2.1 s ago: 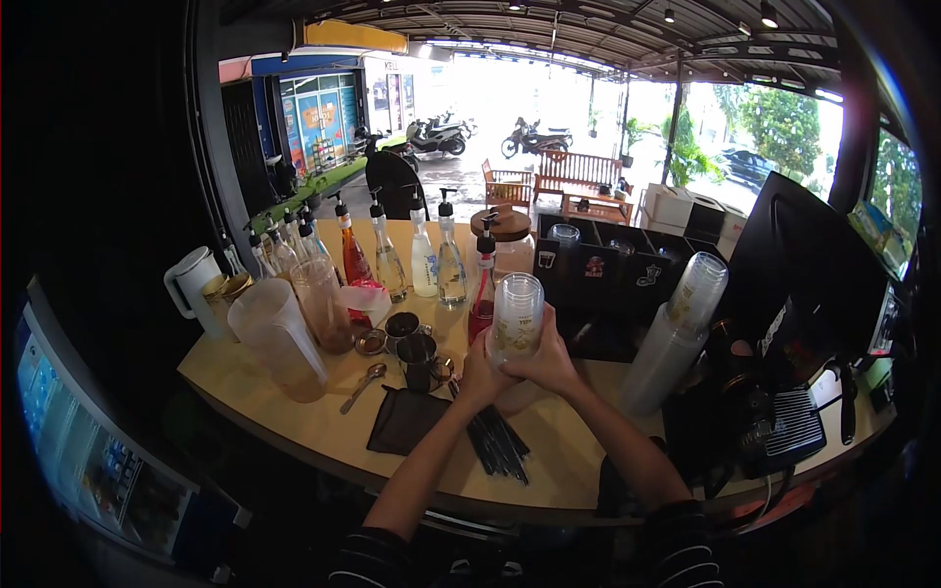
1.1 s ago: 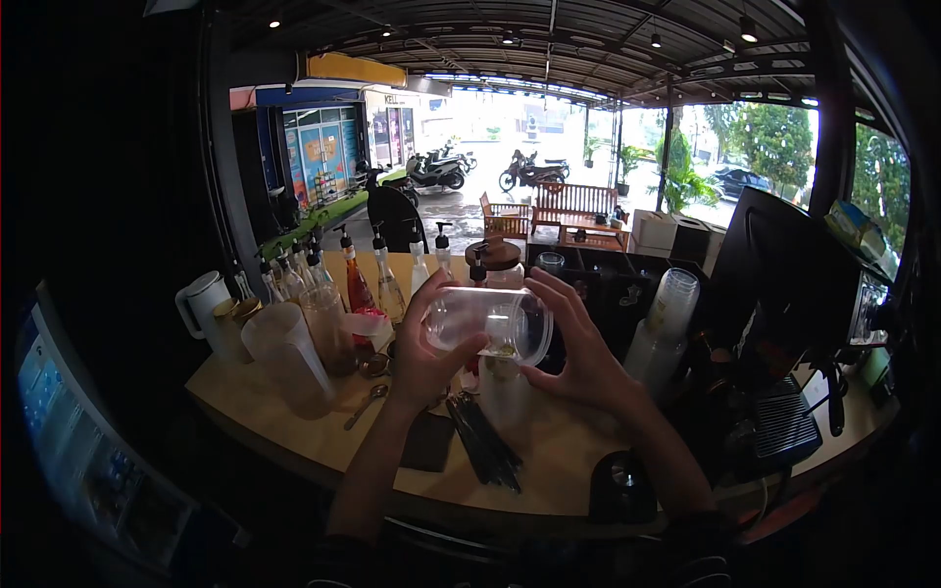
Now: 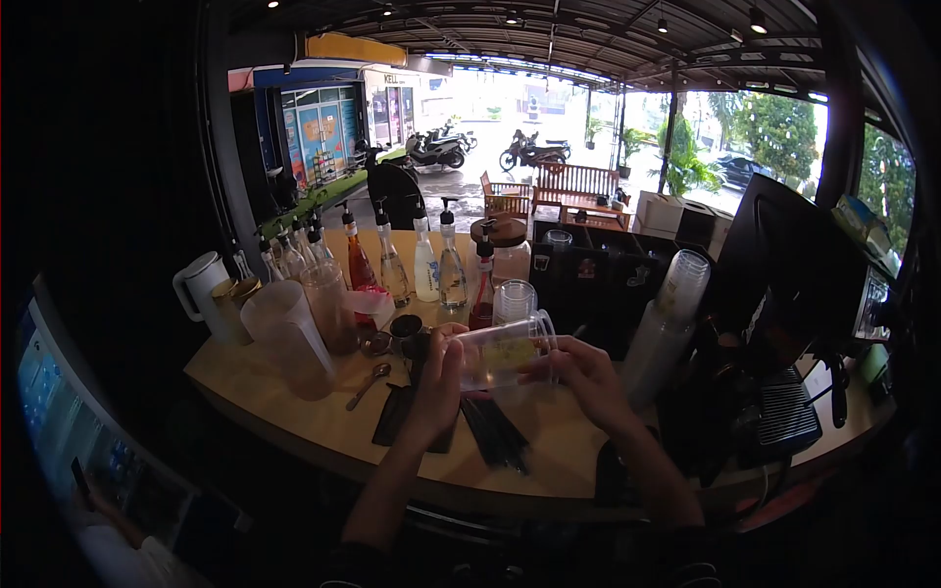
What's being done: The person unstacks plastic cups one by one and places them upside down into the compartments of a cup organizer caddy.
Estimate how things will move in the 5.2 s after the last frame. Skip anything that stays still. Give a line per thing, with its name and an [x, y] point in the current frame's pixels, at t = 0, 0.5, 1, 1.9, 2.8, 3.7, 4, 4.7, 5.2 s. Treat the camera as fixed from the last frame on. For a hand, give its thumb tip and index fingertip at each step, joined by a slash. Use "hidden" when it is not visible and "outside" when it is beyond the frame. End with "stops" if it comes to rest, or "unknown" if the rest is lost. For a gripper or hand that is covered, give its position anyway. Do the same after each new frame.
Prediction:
clear plastic cup with yellow logo: [503, 354] [510, 354] [533, 353] [633, 269] [614, 233] [610, 248] stops
left hand: [455, 339]/[460, 332] [493, 390]/[472, 321] [522, 384]/[499, 314] [635, 302]/[620, 230] [562, 272]/[557, 242] [564, 276]/[558, 242] [569, 277]/[558, 243] [507, 356]/[477, 304] [521, 370]/[482, 316]
right hand: [549, 358]/[531, 344] [562, 369]/[548, 344] [579, 376]/[565, 354] [629, 269]/[659, 219] [598, 221]/[605, 206] [605, 248]/[609, 240] [604, 253]/[607, 240] [517, 343]/[545, 289] [501, 365]/[533, 306]

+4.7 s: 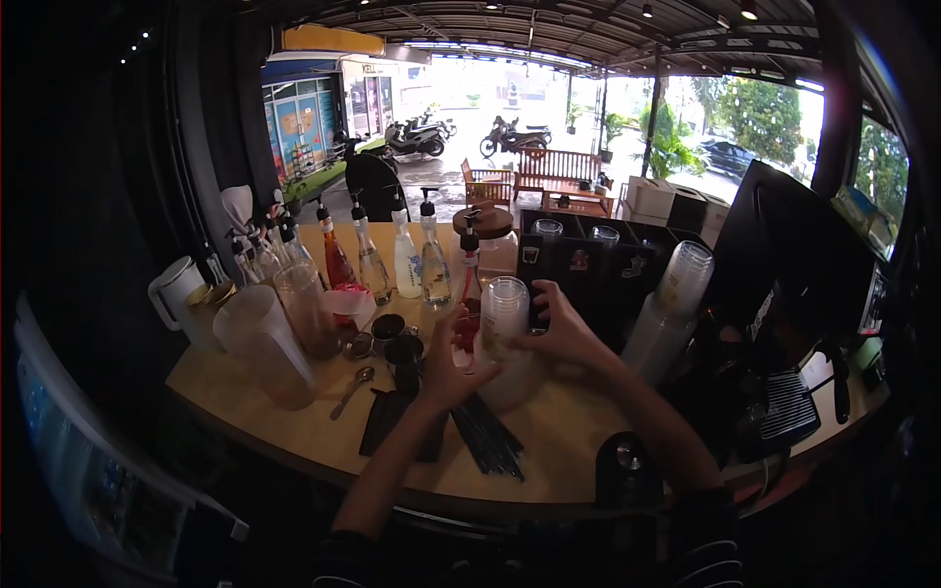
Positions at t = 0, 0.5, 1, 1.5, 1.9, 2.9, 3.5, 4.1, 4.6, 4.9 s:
clear plastic cup with yellow logo: [504, 313] [505, 317] [507, 294] [447, 315] [421, 368] [462, 380] [464, 386] [466, 384] [442, 382] [443, 372]
left hand: [499, 361]/[464, 305] [514, 373]/[469, 315] [517, 370]/[469, 313] [454, 366]/[371, 252] [392, 378]/[379, 342] [452, 416]/[420, 357] [433, 374]/[433, 363] [434, 368]/[441, 364] [410, 367]/[418, 359] [417, 362]/[415, 343]
right hand: [509, 346]/[537, 285] [492, 370]/[524, 304] [491, 354]/[527, 294] [495, 354]/[484, 271] [487, 400]/[471, 363] [523, 378]/[500, 370] [519, 406]/[501, 387] [520, 404]/[503, 383] [489, 404]/[474, 388] [489, 405]/[475, 386]

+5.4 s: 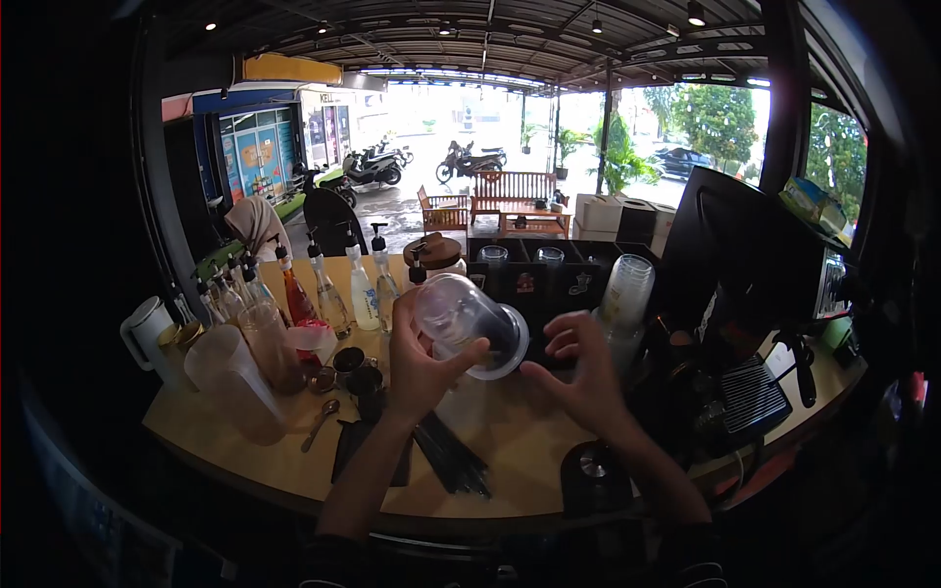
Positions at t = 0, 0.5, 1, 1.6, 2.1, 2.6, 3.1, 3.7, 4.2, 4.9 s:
clear plastic cup with yellow logo: [470, 326] [594, 205] [606, 226] [603, 247] [604, 255] [598, 254] stops
clear plastic cup with yellow logo: [456, 346] [456, 346] [456, 346] [456, 346] [456, 346] [456, 346] [456, 346] [455, 350] [457, 351] [383, 349]
left hand: [481, 341]/[441, 293] [568, 267]/[536, 210] [530, 306]/[522, 258] [524, 309]/[524, 260] [520, 310]/[523, 260] [521, 309]/[524, 260] [531, 275]/[522, 235] [468, 417]/[418, 350] [471, 404]/[419, 349] [372, 367]/[329, 293]
right hand: [526, 370]/[549, 330] [584, 203]/[600, 160] [603, 223]/[602, 199] [595, 254]/[598, 239] [603, 266]/[596, 253] [600, 258]/[607, 258] [563, 222]/[572, 219] [452, 404]/[476, 328] [449, 402]/[469, 350] [422, 397]/[424, 309]

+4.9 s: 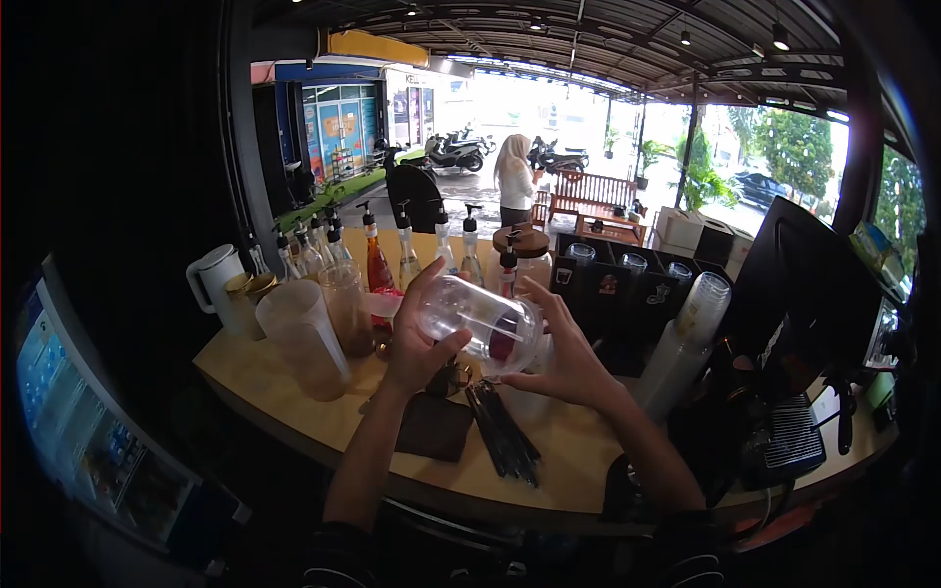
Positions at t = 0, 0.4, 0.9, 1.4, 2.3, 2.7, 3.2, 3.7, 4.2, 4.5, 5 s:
clear plastic cup with yellow logo: [479, 322] [444, 385] [426, 402] [438, 406] [448, 413] [456, 409] [452, 408] [451, 409] [449, 386] [476, 365] [581, 255]
left hand: [469, 336]/[434, 261] [424, 383]/[417, 346] [399, 381]/[416, 381] [420, 410]/[420, 383] [427, 405]/[433, 391] [440, 405]/[439, 387] [435, 401]/[437, 385] [430, 402]/[434, 384] [431, 380]/[427, 358] [480, 379]/[465, 341] [582, 293]/[551, 237]
right hand: [509, 373]/[526, 290] [496, 356]/[478, 371] [463, 417]/[460, 413] [480, 421]/[476, 393] [496, 409]/[495, 387] [505, 409]/[504, 384] [503, 407]/[502, 384] [500, 405]/[501, 383] [494, 413]/[503, 385] [492, 428]/[506, 387] [572, 274]/[603, 216]

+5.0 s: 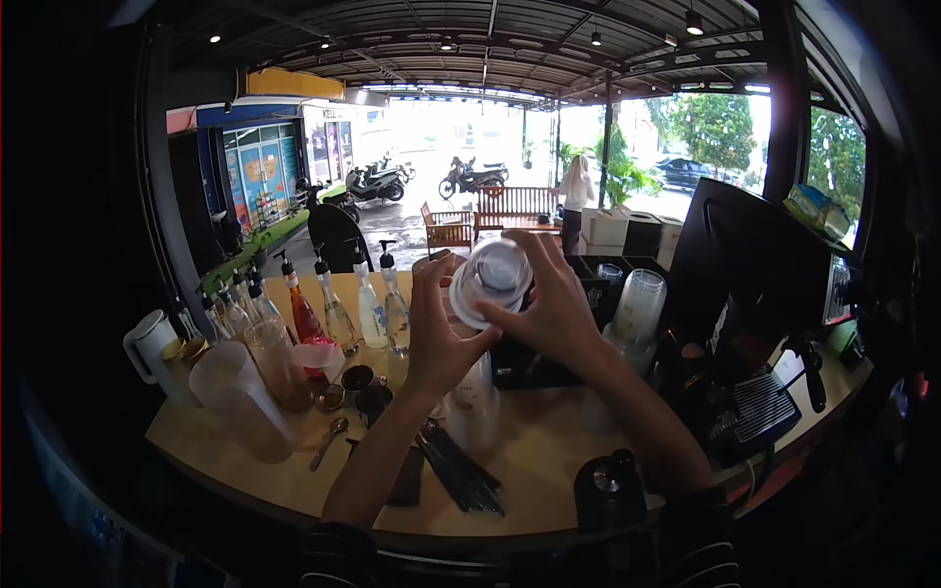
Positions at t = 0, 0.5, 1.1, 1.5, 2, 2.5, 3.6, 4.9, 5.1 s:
clear plastic cup with yellow logo: [491, 282] [506, 243] [499, 265] stops
clear plastic cup with yellow logo: [472, 388] [472, 388] [472, 388] [472, 388] [472, 388] [472, 388] [419, 372] [449, 406] [452, 404]
left hand: [503, 319]/[460, 266] [500, 350]/[491, 347] [498, 348]/[491, 344] [497, 348]/[488, 347] [498, 346]/[489, 338] [476, 431]/[438, 374] [434, 399]/[381, 325] [447, 441]/[423, 381] [450, 442]/[428, 380]
right hand: [487, 303]/[511, 235] [496, 239]/[505, 208] [493, 277]/[504, 249] [497, 282]/[500, 255] [505, 289]/[502, 258] [476, 400]/[499, 346] [455, 408]/[441, 330] [503, 396]/[488, 399] [507, 399]/[494, 402]

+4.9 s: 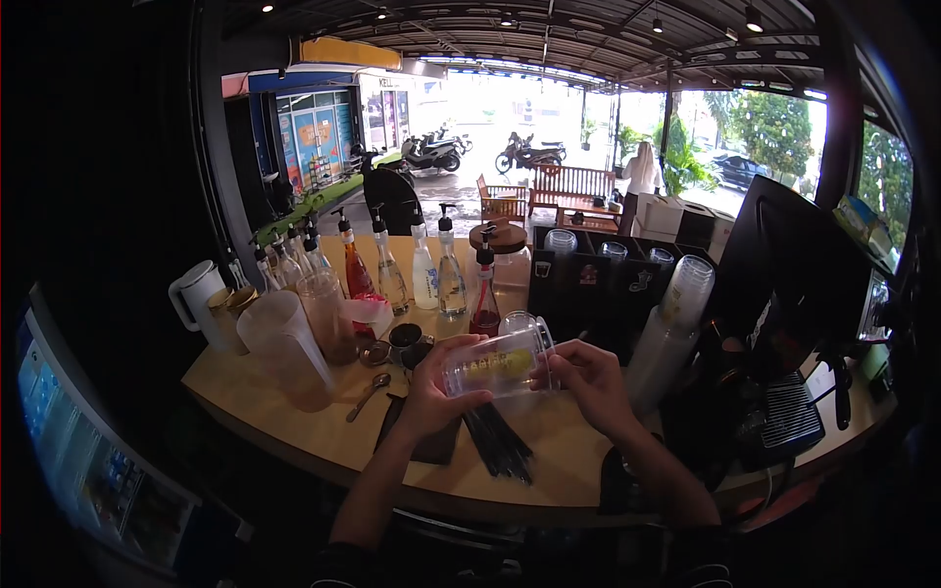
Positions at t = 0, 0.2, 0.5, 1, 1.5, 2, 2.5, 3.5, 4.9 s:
clear plastic cup with yellow logo: [498, 363] [501, 362] [512, 361] [533, 328] [592, 300] [626, 211] [616, 228] [613, 248] [613, 248]
left hand: [491, 398]/[475, 337] [495, 399]/[480, 337] [508, 396]/[491, 336] [527, 341]/[513, 305] [589, 322]/[571, 263] [571, 274]/[557, 235] [563, 281]/[550, 247] [567, 264]/[549, 231] [526, 399]/[494, 342]
right hand: [552, 358]/[537, 360] [556, 362]/[542, 364] [565, 364]/[552, 363] [563, 382]/[555, 370] [588, 304]/[599, 239] [617, 205]/[622, 175] [608, 232]/[607, 206] [610, 241]/[608, 221] [508, 362]/[533, 313]

